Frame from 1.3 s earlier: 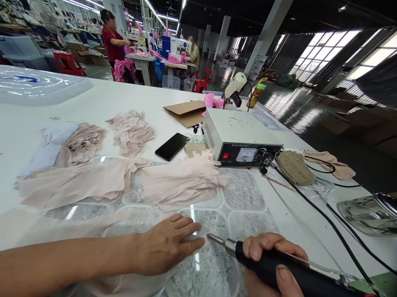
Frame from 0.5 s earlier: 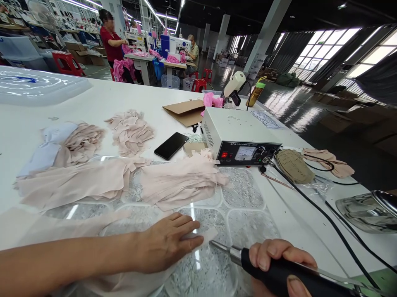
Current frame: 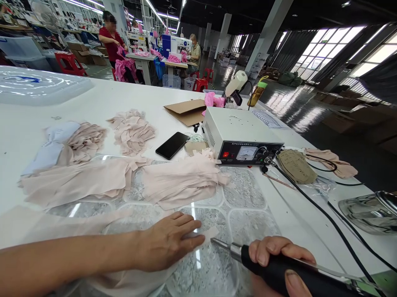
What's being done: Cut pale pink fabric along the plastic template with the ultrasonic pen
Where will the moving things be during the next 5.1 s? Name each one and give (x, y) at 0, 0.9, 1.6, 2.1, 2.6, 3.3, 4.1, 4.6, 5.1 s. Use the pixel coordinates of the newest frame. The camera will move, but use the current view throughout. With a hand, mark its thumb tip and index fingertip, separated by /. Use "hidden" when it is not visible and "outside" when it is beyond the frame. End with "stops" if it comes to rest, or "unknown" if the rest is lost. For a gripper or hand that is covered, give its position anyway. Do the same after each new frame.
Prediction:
black ultrasonic cutting pen with metal tip: (292, 274) (319, 287) (342, 295) (334, 292) (329, 285) (307, 270) (297, 278) (257, 282) (253, 284)
sheer pale pink fabric piece: (133, 276) (132, 263) (156, 243) (155, 242) (154, 243) (148, 248) (142, 257) (139, 259) (139, 259)
left hand: (194, 245)/(205, 240) (192, 245)/(203, 246) (190, 248)/(202, 243) (190, 251)/(202, 243) (187, 252)/(197, 236) (187, 250)/(189, 239) (185, 255)/(198, 244) stops
right hand: (290, 263)/(287, 258) (290, 261)/(292, 251) (295, 255)/(293, 245) (291, 253)/(290, 241) (289, 252)/(286, 238) (281, 245)/(279, 229) (294, 265)/(291, 247) (260, 276)/(253, 259) (252, 281)/(246, 267)

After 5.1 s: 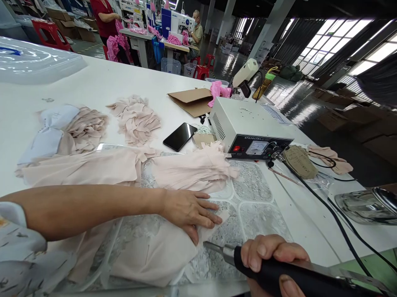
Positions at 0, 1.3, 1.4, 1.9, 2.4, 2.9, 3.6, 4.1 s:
black ultrasonic cutting pen with metal tip: (290, 276) (301, 268) (306, 268) (308, 266) (341, 282) outside outside outside
sheer pale pink fabric piece: (155, 249) (156, 250) (156, 251) (156, 250) (161, 254) (135, 227) (158, 216) (155, 217)
left hand: (202, 246)/(212, 235) (201, 247)/(212, 236) (203, 247)/(213, 235) (197, 245)/(212, 235) (209, 242)/(220, 226) (194, 252)/(202, 251) (207, 247)/(222, 235) (210, 244)/(223, 235)
right hand: (290, 274)/(280, 260) (294, 258)/(291, 250) (301, 261)/(298, 251) (296, 252)/(296, 244) (322, 266)/(323, 256) (328, 274)/(324, 261) (347, 292)/(340, 277) (335, 279)/(331, 262)

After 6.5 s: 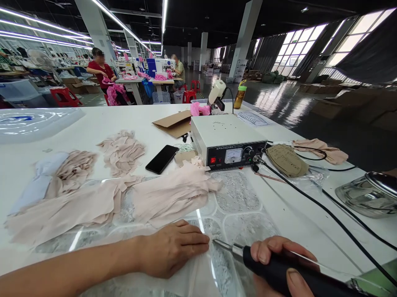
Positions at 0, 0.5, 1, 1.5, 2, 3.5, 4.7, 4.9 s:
black ultrasonic cutting pen with metal tip: (295, 277) (288, 272) (285, 269) (287, 269) (311, 296) (310, 285) outside outside
sheer pale pink fabric piece: (133, 237) (132, 237) (131, 237) (131, 236) (135, 236) (133, 234) (144, 235) (144, 235)
left hand: (192, 257)/(215, 251) (192, 258)/(215, 251) (193, 258)/(213, 251) (193, 257)/(213, 252) (193, 259)/(218, 252) (196, 262)/(214, 261) (202, 275)/(212, 259) (201, 278)/(212, 264)
right hand: (292, 264)/(285, 251) (280, 256)/(279, 246) (276, 255)/(278, 250) (272, 253)/(273, 248) (301, 279)/(291, 267) (287, 265)/(284, 256) outside/(304, 285) outside/(302, 285)

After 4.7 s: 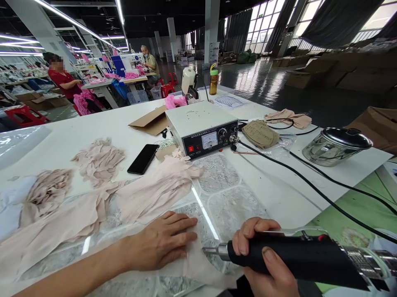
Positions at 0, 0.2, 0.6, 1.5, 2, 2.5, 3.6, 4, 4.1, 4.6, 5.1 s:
black ultrasonic cutting pen with metal tip: (290, 257) (289, 256) (287, 253) (279, 247) (288, 258) (289, 263) (287, 263) (281, 260) (279, 259) (294, 258) (289, 257)
sheer pale pink fabric piece: (127, 235) (127, 235) (124, 237) (121, 236) (119, 236) (115, 244) (112, 246) (112, 245) (113, 245) (114, 240) (114, 248)
left hand: (188, 253)/(198, 238) (188, 256)/(198, 242) (188, 262)/(200, 243) (188, 263)/(200, 242) (184, 258)/(197, 236) (188, 268)/(200, 245) (188, 285)/(198, 252) (187, 285)/(198, 251) (188, 283)/(198, 251) (178, 256)/(190, 238) (183, 275)/(195, 254)
right hand: (270, 244)/(260, 235) (270, 244)/(259, 235) (271, 242)/(263, 233) (257, 235)/(253, 229) (265, 245)/(258, 235) (268, 248)/(260, 240) (269, 248)/(264, 239) (260, 246)/(256, 237) (257, 247)/(254, 241) (274, 243)/(268, 235) (264, 242)/(258, 233)

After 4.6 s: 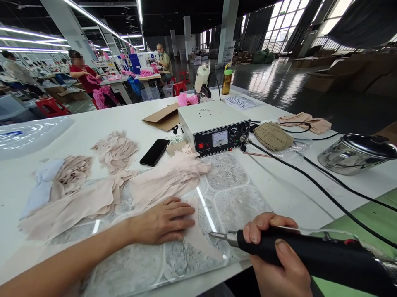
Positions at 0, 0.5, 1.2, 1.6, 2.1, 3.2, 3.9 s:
black ultrasonic cutting pen with metal tip: (299, 251) (294, 250) (296, 252) (294, 251) (294, 253) (289, 253) (279, 257)
sheer pale pink fabric piece: (129, 219) (129, 225) (128, 227) (126, 227) (125, 227) (123, 228) (121, 231)
left hand: (185, 241)/(195, 227) (188, 258)/(200, 242) (195, 265)/(206, 248) (194, 268)/(206, 251) (191, 276)/(206, 252) (198, 280)/(209, 254) (200, 283)/(208, 255)
right hand: (280, 236)/(274, 228) (269, 235)/(264, 226) (274, 237)/(266, 227) (278, 240)/(268, 229) (274, 239)/(265, 229) (280, 242)/(272, 231) (273, 245)/(266, 235)

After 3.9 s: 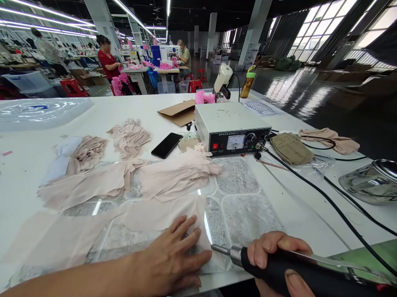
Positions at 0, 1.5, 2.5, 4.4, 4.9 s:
black ultrasonic cutting pen with metal tip: (298, 275) (300, 270) (293, 260) hidden hidden
sheer pale pink fabric piece: (129, 214) (133, 211) (134, 210) (98, 242) (100, 237)
left hand: (200, 281)/(211, 255) (192, 275)/(211, 254) (194, 267)/(209, 254) (133, 248)/(139, 233) (126, 233)/(125, 241)
right hand: (291, 261)/(284, 249) (275, 250)/(271, 245) (264, 238)/(262, 236) unknown

